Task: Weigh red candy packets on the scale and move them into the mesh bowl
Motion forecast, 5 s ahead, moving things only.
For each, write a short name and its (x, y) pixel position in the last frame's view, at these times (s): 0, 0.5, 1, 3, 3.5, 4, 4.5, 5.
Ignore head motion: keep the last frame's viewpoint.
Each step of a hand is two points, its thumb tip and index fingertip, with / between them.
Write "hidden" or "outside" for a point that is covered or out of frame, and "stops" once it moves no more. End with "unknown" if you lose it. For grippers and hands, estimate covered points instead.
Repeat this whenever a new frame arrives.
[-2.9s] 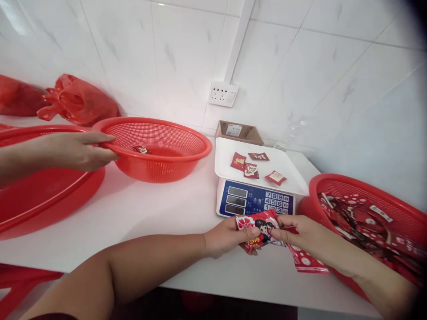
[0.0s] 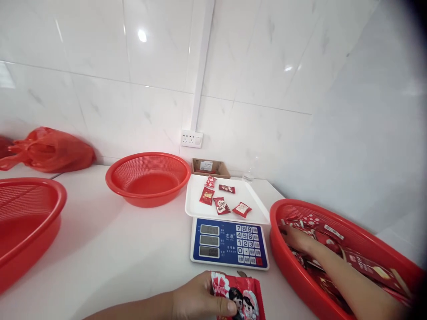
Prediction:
red mesh bowl: (149, 179) (149, 179) (149, 179) (149, 179) (149, 179) (149, 179) (152, 180) (142, 205)
large red cartoon candy packet: (238, 298) (237, 298) (237, 297) hidden hidden (238, 223) (258, 194) (257, 192)
small red candy packet with lettering: hidden hidden (303, 200) (214, 194) stops
right hand: (278, 233)/(276, 234) (279, 233)/(278, 234) (288, 195)/(288, 196) (212, 186)/(214, 185) (237, 197)/(238, 204) (244, 228)/(221, 226) (255, 192)/(253, 197) (254, 194)/(254, 196)

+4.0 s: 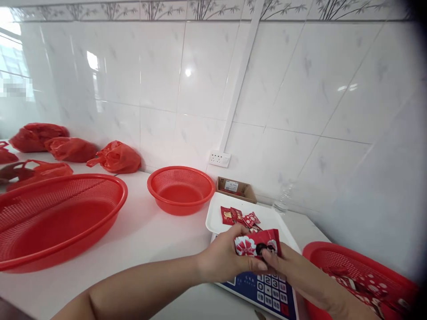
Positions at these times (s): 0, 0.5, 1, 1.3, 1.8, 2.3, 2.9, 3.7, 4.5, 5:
red mesh bowl: (181, 190) (183, 190) (175, 207) (181, 208) (181, 208) (181, 208) (181, 208) (181, 208) (174, 207) (163, 194)
large red cartoon candy packet: (258, 244) (288, 225) (287, 223) (292, 225) (291, 224) (291, 225) (292, 226) stops
red polka-dot candy packet: (252, 219) (252, 219) (252, 219) (252, 219) (252, 219) (252, 219) (259, 219) (235, 190) (159, 202) (159, 202)
red candy packet with gold print: (227, 216) (227, 216) (227, 216) (226, 219) (225, 222) (179, 204) (179, 204) hidden hidden hidden
red candy packet with cream label: (256, 238) (256, 238) (256, 238) (256, 238) (256, 238) (256, 238) (243, 224) (230, 209) hidden hidden
small red candy packet with lettering: (237, 215) (237, 215) (237, 215) (241, 215) (246, 220) (202, 221) (202, 221) hidden hidden hidden
left hand: (270, 268)/(255, 242) (204, 207)/(198, 193) (217, 218)/(217, 208) (244, 214)/(238, 206) (245, 209)/(238, 206) (208, 191)/(205, 188) (281, 250)/(269, 223) (244, 198)/(236, 196) (195, 235)/(195, 221) (215, 299)/(226, 293)
right hand: (262, 249)/(240, 245) (284, 222)/(283, 228) (283, 224)/(285, 227) (288, 224)/(289, 227) (288, 225)/(287, 226) (286, 224)/(288, 228) (289, 225)/(288, 229) (288, 226)/(288, 230) (287, 225)/(287, 236) (286, 225)/(288, 229)

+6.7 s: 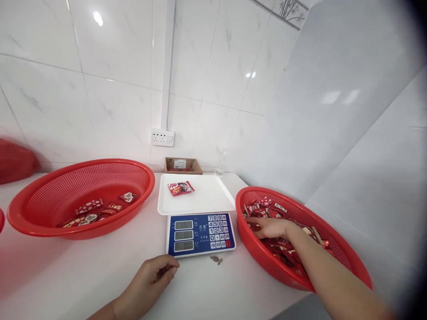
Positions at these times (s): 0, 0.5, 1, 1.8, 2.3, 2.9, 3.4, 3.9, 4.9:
small red and pink candy packet: hidden hidden (256, 212) (205, 205) (203, 205) (196, 203) (200, 190) (202, 195) (193, 184)
white candy packet with red edge: hidden hidden (264, 219) (220, 186) hidden hidden hidden hidden (213, 197)
left hand: (176, 268)/(179, 274) (177, 268)/(179, 274) (176, 269)/(178, 274) (173, 277)/(180, 277) (172, 278)/(180, 278) stops
right hand: (254, 239)/(242, 222) (250, 224)/(247, 225) (256, 199)/(257, 203) (210, 188)/(210, 184) (198, 205)/(204, 208) (189, 207)/(196, 210) (192, 192)/(196, 194) (200, 196)/(197, 195) (208, 195)/(208, 192)

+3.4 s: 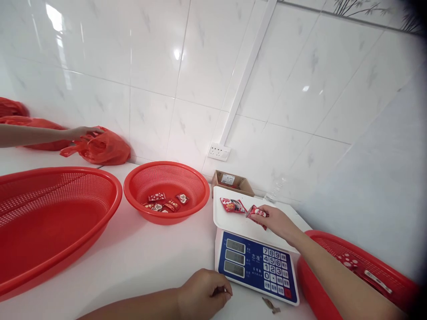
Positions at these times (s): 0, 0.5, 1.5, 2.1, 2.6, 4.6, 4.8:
small red and pink candy packet: (258, 213) (256, 219) (246, 203) stops
white candy packet with red edge: hidden hidden (267, 225) (239, 220) (243, 222) (260, 218) (260, 218)
right hand: (251, 213)/(253, 216) (257, 220)/(251, 217) (265, 221)/(262, 218) (253, 223)/(242, 212) (247, 222)/(243, 222) (317, 284)/(306, 273) (316, 265)/(311, 260)

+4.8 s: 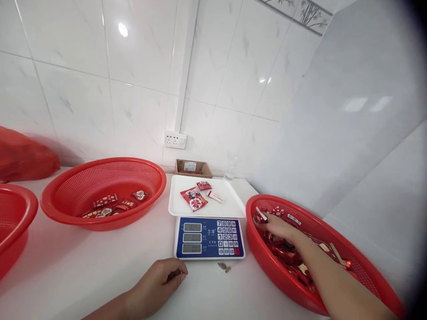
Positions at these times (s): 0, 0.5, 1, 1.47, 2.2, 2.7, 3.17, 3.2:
red and white candy packet: (262, 215) (272, 211) (276, 208) (238, 195) (212, 203) (208, 204) (206, 195) (206, 194)
left hand: (184, 274)/(187, 279) (184, 275)/(186, 280) (185, 275)/(186, 280) (180, 280)/(187, 281) stops
right hand: (256, 224)/(254, 221) (264, 209)/(266, 205) (268, 202)/(267, 204) (233, 194)/(235, 193) (218, 198)/(212, 194) (209, 206)/(206, 198) unknown

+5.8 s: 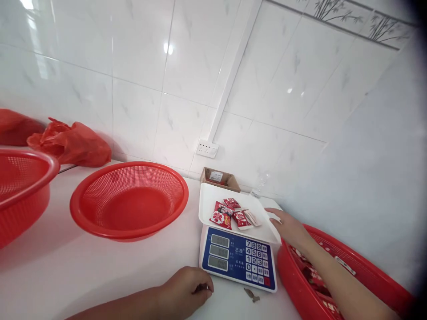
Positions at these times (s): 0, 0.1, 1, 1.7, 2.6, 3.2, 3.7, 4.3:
red and white patterned candy packet: hidden hidden hidden hidden hidden hidden (305, 248) (270, 223)
right hand: (273, 218)/(265, 211) (291, 227)/(280, 223) (303, 275)/(290, 270) (307, 262)/(303, 260) unknown

